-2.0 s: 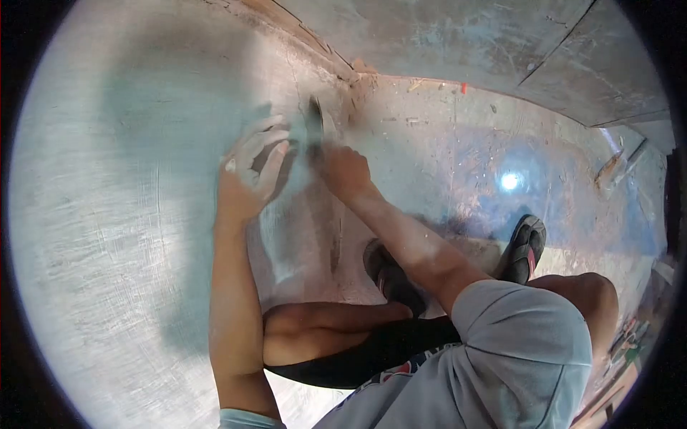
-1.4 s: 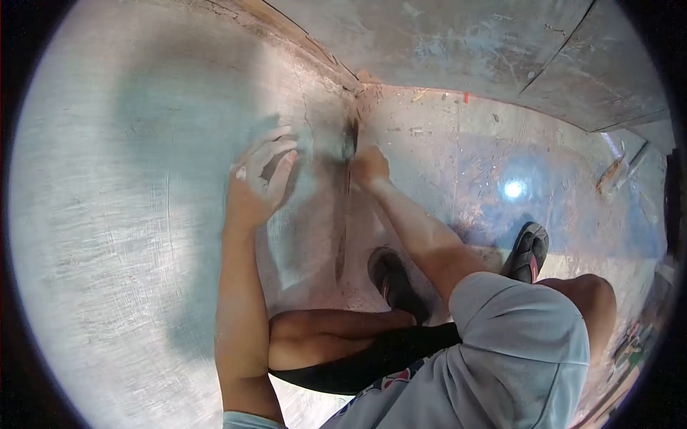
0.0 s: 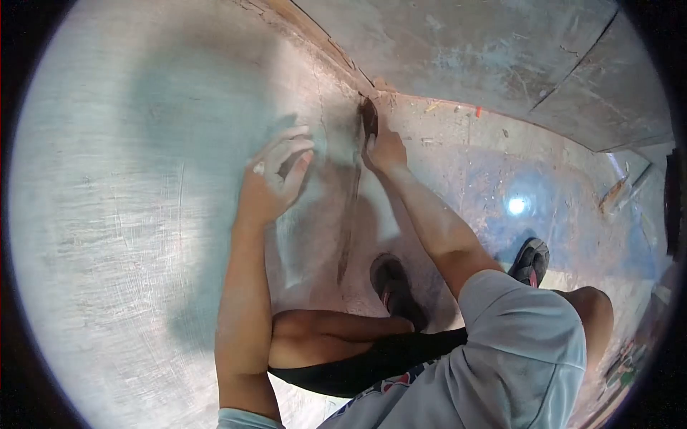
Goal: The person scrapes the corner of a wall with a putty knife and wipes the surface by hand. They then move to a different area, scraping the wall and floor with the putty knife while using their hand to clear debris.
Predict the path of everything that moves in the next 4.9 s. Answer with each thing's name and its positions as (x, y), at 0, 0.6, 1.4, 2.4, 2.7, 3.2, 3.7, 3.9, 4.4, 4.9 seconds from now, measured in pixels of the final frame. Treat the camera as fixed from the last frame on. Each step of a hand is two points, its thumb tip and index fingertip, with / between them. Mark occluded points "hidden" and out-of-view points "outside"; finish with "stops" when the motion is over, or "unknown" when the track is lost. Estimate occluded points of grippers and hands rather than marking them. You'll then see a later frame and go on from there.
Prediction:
metal trowel (putty knife): (370, 121) (370, 113) (382, 151) (395, 166) (357, 182) (328, 166) (329, 149) (321, 158) (305, 131) (306, 115)
left hand: (305, 150)/(306, 140) (308, 155)/(307, 144) (344, 201)/(335, 186) (380, 129)/(388, 124) (333, 142)/(300, 116) (269, 179)/(257, 150) (252, 174)/(238, 141) (245, 183)/(231, 150) (223, 192)/(209, 155) (221, 196)/(210, 159)
right hand: (373, 134)/(382, 102) (364, 122)/(380, 95) (374, 172)/(379, 161) (415, 190)/(409, 160) (367, 204)/(364, 180) (363, 206)/(356, 180) (359, 179)/(355, 155) (355, 192)/(355, 172) (346, 165)/(341, 143) (342, 169)/(344, 145)

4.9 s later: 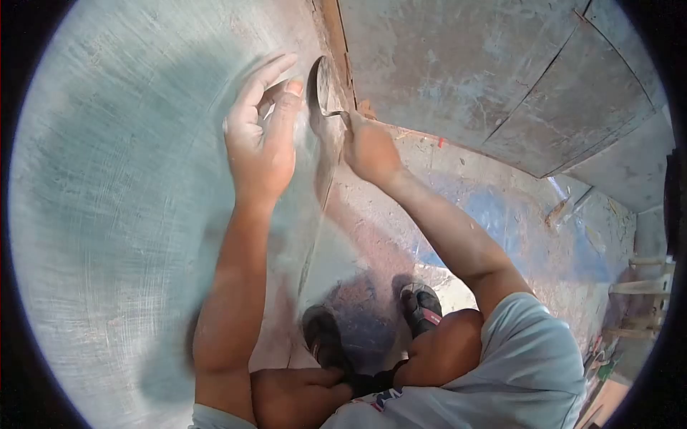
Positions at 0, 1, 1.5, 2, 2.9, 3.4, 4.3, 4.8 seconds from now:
metal trowel (putty knife): (324, 97) (322, 93) (315, 142) (323, 141) (324, 136) (331, 148) (344, 166) (350, 160)
left hand: (292, 88)/(291, 61) (313, 101)/(315, 81) (304, 163)/(303, 144) (281, 167)/(287, 150) (283, 161)/(286, 142) (277, 163)/(281, 144) (280, 165)/(282, 146) (283, 162)/(285, 144)
right hand: (343, 148)/(347, 130) (351, 146)/(355, 131) (345, 186)/(341, 175) (352, 176)/(345, 168) (356, 173)/(348, 164) (352, 182)/(344, 175) (358, 189)/(352, 186) (359, 190)/(352, 191)

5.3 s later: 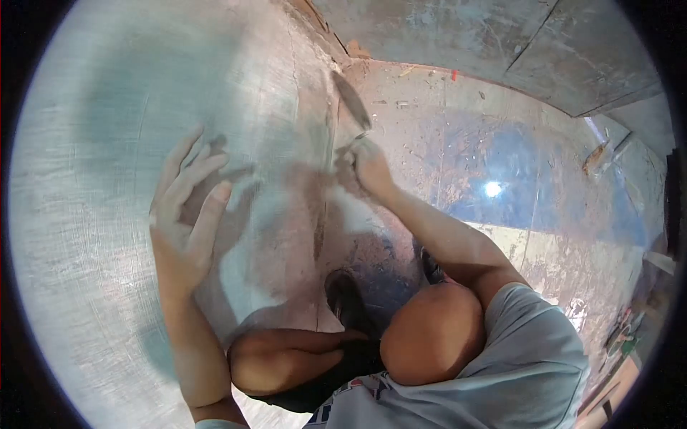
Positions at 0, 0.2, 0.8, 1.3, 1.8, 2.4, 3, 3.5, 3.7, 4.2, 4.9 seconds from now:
metal trowel (putty knife): (355, 107) (316, 117) (340, 130) (331, 124) (334, 125) (343, 123) (349, 125) (393, 75) (379, 84) (309, 172) (311, 164)
left hand: (223, 186)/(222, 157) (230, 212)/(227, 179) (228, 208)/(221, 174) (223, 185)/(220, 157) (224, 179)/(218, 153) (222, 173)/(219, 149) (216, 176)/(213, 148) (176, 245)/(164, 206) (138, 264)/(123, 211) (226, 229)/(217, 190) (167, 241)/(164, 185)
right hand: (353, 146)/(345, 149) (308, 165)/(308, 160) (313, 171)/(312, 184) (324, 159)/(321, 175) (320, 161)/(313, 177) (317, 175)/(320, 178) (344, 151)/(343, 166) (418, 101)/(421, 99) (375, 125)/(370, 135) (293, 218)/(314, 199) (313, 220)/(320, 180)

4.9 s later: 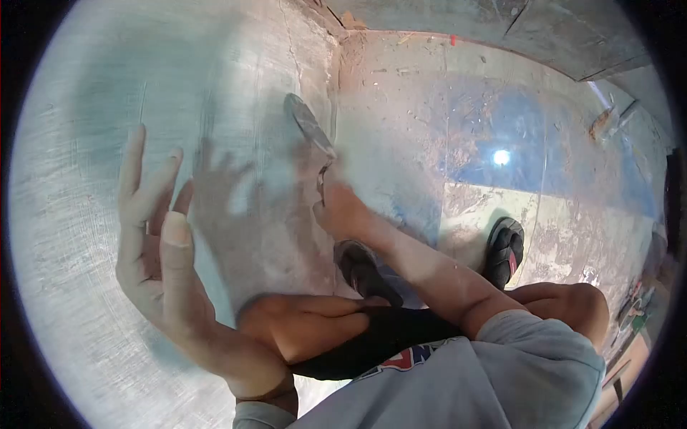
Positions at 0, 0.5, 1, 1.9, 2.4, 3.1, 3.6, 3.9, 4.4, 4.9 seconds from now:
metal trowel (putty knife): (316, 134) (320, 99) (328, 108) (336, 109) (340, 108) (341, 107) (329, 107) (321, 108) (328, 90) (322, 105)
left hand: (171, 213)/(166, 159) (156, 265)/(151, 198) (195, 311)/(185, 240) (212, 295)/(201, 238) (237, 225)/(231, 189) (258, 214)/(252, 184) (263, 201)/(262, 171) (271, 206)/(268, 175) (261, 202)/(259, 171) (264, 208)/(262, 179)
right hand: (322, 190)/(326, 149) (315, 169)/(317, 163) (311, 155)/(318, 155) (323, 161)/(325, 155) (342, 145)/(343, 153) (337, 137)/(332, 156) (321, 155)/(321, 152) (318, 165)/(321, 166) (329, 128)/(334, 143) (321, 146)/(325, 148)

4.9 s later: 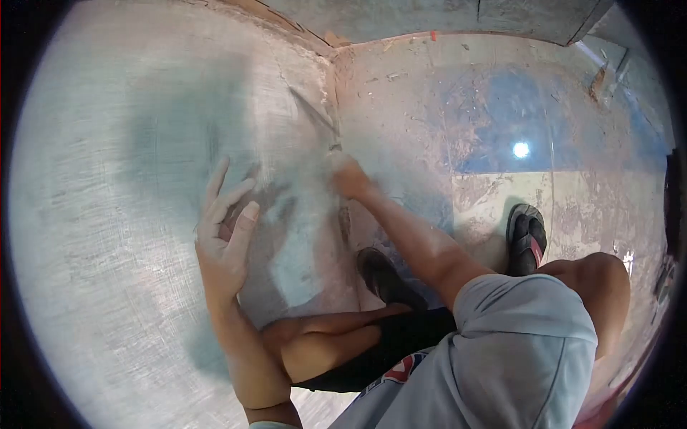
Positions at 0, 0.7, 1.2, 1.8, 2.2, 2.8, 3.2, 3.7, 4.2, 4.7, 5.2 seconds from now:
metal trowel (putty knife): (320, 121) (344, 112) (322, 114) (331, 108) (318, 120) (332, 128) (312, 131) (336, 136) (316, 139) (348, 140) (335, 138)
left hand: (252, 206)/(251, 183) (261, 211)/(261, 187) (270, 214)/(267, 185) (275, 207)/(273, 181) (262, 200)/(260, 174) (262, 208)/(261, 180) (264, 207)/(260, 179) (276, 209)/(273, 185) (273, 213)/(270, 186) (274, 217)/(271, 189) (268, 220)/(265, 191)
right hand: (325, 159)/(330, 161) (338, 144)/(339, 156) (323, 145)/(325, 161) (329, 139)/(332, 158) (318, 160)/(318, 170) (324, 160)/(326, 171) (323, 176)/(324, 178) (329, 181)/(333, 179) (324, 184)/(327, 182) (346, 175)/(349, 183) (337, 173)/(336, 178)

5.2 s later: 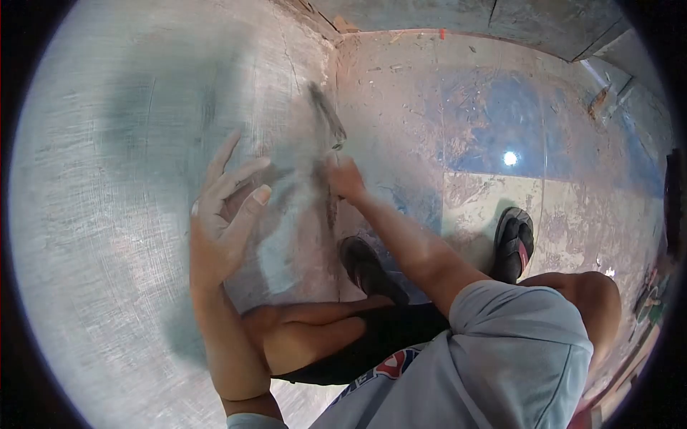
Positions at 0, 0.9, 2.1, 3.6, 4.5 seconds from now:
metal trowel (putty knife): (332, 121) (325, 110) (326, 106) (326, 132) (317, 130)
left hand: (264, 191)/(263, 160) (281, 196)/(280, 168) (282, 203)/(283, 173) (279, 191)/(280, 163) (271, 194)/(273, 165)
right hand: (330, 157)/(329, 162) (319, 149)/(322, 151) (320, 148)/(318, 143) (322, 178)/(320, 170) (310, 167)/(317, 167)

